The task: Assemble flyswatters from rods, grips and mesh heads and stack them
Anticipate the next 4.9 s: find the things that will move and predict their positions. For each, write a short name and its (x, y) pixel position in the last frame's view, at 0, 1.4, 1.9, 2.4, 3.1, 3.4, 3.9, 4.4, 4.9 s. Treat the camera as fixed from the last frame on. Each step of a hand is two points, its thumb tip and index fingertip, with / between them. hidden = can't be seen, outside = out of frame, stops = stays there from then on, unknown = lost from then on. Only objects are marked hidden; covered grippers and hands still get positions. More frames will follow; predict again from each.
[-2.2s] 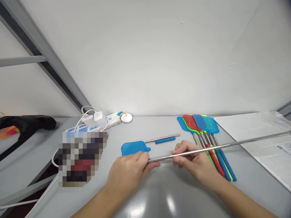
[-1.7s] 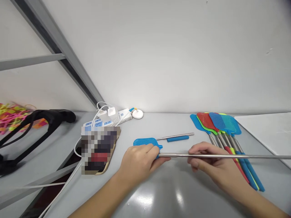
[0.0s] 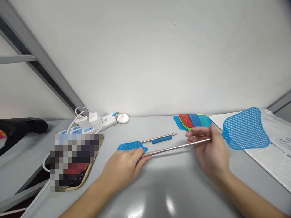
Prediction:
blue telescopic flyswatter: (205, 140) (176, 148) (176, 150) (179, 135) (204, 127) (205, 128) (206, 129) (203, 129) (203, 129)
telescopic metal rod: (160, 137) (160, 137) (160, 137) (160, 137) (160, 137) (160, 137) (160, 137) (160, 137) (153, 141)
blue handle grip: (162, 139) (162, 139) (162, 139) (162, 139) (162, 139) (162, 139) (162, 139) (162, 139) (157, 142)
left hand: (146, 156)/(139, 161) (151, 161)/(142, 170) (151, 162)/(143, 172) (168, 178)/(172, 170) (148, 157)/(152, 155) (146, 155)/(150, 153) (146, 155)/(150, 154) (147, 154)/(150, 154) (156, 168)/(154, 170)
right hand: (211, 124)/(193, 131) (181, 148)/(168, 149) (181, 147)/(167, 146) (168, 153)/(168, 163) (205, 128)/(204, 126) (203, 130)/(203, 127) (201, 129)/(203, 126) (196, 131)/(195, 133) (161, 142)/(159, 143)

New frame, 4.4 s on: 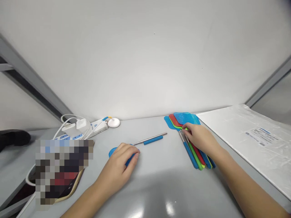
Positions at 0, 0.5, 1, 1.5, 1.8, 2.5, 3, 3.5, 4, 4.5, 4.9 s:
telescopic metal rod: (150, 139) (147, 142) (155, 133) (161, 149) (177, 142) (181, 136) (167, 146) (169, 141) (162, 141) (165, 140) (172, 145)
blue handle grip: (153, 140) (150, 143) (158, 152) (156, 164) (151, 162) (150, 161) (143, 163) (159, 158) (159, 162) hidden hidden
left hand: (137, 157)/(141, 156) (146, 169)/(146, 171) (151, 178)/(151, 167) (150, 177)/(148, 176) (147, 170)/(147, 169) (144, 169)/(149, 169) (141, 169)/(147, 163) (145, 170)/(150, 157) (155, 146)/(164, 138) (171, 141)/(178, 152) (176, 149)/(179, 163)
right hand: (184, 130)/(183, 132) (152, 143)/(151, 144) (147, 148)/(149, 152) (142, 169)/(146, 167) (163, 147)/(166, 149) (178, 132)/(171, 137) (149, 153)/(144, 155) (156, 145)/(160, 153) (154, 148)/(152, 157) (158, 151)/(148, 151) (162, 156)/(155, 156)

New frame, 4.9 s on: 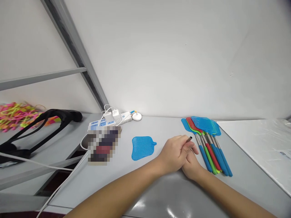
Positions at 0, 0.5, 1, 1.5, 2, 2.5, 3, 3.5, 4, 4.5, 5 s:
telescopic metal rod: (188, 141) (179, 137) (164, 133) (153, 131) (168, 140) (171, 141) (167, 145) (165, 148) (172, 146) (171, 148) (172, 152)
blue handle grip: hidden hidden (169, 147) (165, 143) (185, 140) (189, 138) (186, 139) (183, 140) (190, 139) (188, 139) (192, 143)
blue mesh swatter head: (143, 148) (143, 148) (143, 148) (143, 148) (143, 148) (144, 150) (141, 157) (139, 158) (143, 161) (144, 164) (144, 170)
left hand: (193, 142)/(194, 155) (186, 138)/(185, 150) (164, 127)/(168, 137) (147, 119)/(152, 126) (161, 137)/(162, 139) (154, 134)/(155, 135) (155, 135)/(152, 139) (153, 162)/(149, 147) (156, 156)/(155, 153) (157, 159)/(156, 157) (160, 159)/(159, 160)
right hand: (178, 148)/(171, 147) (171, 150)/(165, 143) (167, 151)/(167, 151) (170, 150)/(176, 158) (186, 136)/(188, 145) (186, 132)/(186, 144) (180, 135)/(184, 150) (177, 136)/(182, 153) (185, 133)/(187, 147) (183, 134)/(186, 148) (185, 137)/(187, 152)

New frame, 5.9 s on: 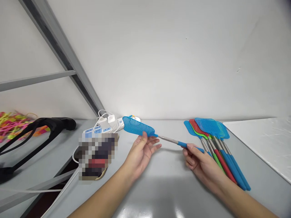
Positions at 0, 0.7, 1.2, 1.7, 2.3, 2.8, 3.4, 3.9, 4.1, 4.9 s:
telescopic metal rod: (170, 140) (170, 154) (173, 159) (171, 154) (170, 140) (170, 162) (186, 147) (178, 139) (178, 141) (177, 145)
blue handle grip: (191, 147) (185, 165) (202, 195) hidden hidden (230, 167) outside outside outside outside
blue mesh swatter head: (138, 127) (139, 133) (152, 138) (140, 132) (102, 126) (93, 161) (62, 130) (80, 111) (80, 113) outside
left hand: (145, 131)/(151, 134) (155, 141)/(165, 145) (170, 153)/(177, 156) (160, 142)/(164, 144) (128, 129)/(135, 131) (169, 155)/(162, 173) (131, 126)/(126, 145) (142, 125)/(144, 142) (150, 130)/(155, 146) (131, 137)/(138, 156)
right hand: (188, 144)/(186, 152) (177, 164)/(179, 173) (176, 162)/(174, 176) (176, 158)/(186, 171) (192, 149)/(192, 148) (178, 166)/(187, 172) (228, 154)/(243, 159) (225, 150)/(230, 151) (221, 146)/(226, 149) (266, 154)/(283, 150)

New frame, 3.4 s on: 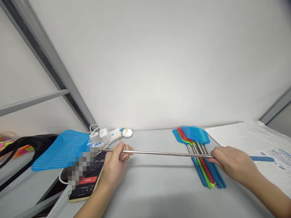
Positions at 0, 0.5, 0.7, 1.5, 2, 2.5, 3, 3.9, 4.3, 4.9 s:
telescopic metal rod: (173, 154) (166, 148) (166, 150) (164, 154) (191, 182) (209, 180) (222, 169) (170, 168) (165, 173) (202, 144)
blue handle grip: (259, 159) (257, 153) (247, 148) (258, 137) (264, 142) (272, 149) (280, 157) (202, 163) (191, 175) (217, 164)
blue mesh swatter head: (63, 150) (77, 134) (77, 137) (9, 181) (63, 186) (103, 186) (137, 193) (125, 178) (127, 172) (188, 125)
left hand: (124, 140)/(119, 158) (134, 138)/(136, 153) (141, 142)/(146, 156) (124, 150)/(131, 167) (147, 171)/(161, 185) (108, 185)/(114, 185) (142, 188)/(157, 216) (128, 175)/(139, 188) (134, 170)/(137, 177) (184, 175)/(188, 181)
right hand: (207, 157)/(219, 161) (203, 154)/(208, 154) (200, 151)/(205, 153) (229, 155)/(238, 151) (210, 170)/(203, 179) (217, 168)/(218, 179) (180, 169)/(169, 171) (198, 156)/(195, 159) (188, 166)/(181, 167) (212, 161)/(210, 157)

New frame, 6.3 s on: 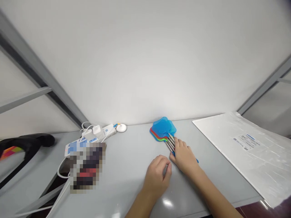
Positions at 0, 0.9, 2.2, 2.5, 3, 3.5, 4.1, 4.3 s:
telescopic metal rod: (171, 137) (135, 150) hidden (137, 143) (140, 140) (140, 140) (137, 142) (136, 139)
blue mesh swatter head: (164, 127) (119, 155) (123, 147) (122, 145) (121, 145) (121, 145) (121, 146) (121, 142)
stack of colorful flyswatters: (170, 140) (135, 153) (137, 147) stops
left hand: (169, 165)/(172, 169) (134, 167)/(126, 151) (132, 159)/(124, 147) (130, 159)/(126, 150) (153, 182)/(152, 163) (149, 181)/(151, 168) (149, 183)/(149, 173) (149, 182)/(149, 174)
right hand: (174, 151)/(175, 138) (138, 154)/(136, 150) (132, 152)/(134, 143) (140, 153)/(137, 140) (161, 184)/(154, 165) (163, 182)/(157, 168) (136, 141)/(135, 142) (137, 139)/(137, 140)

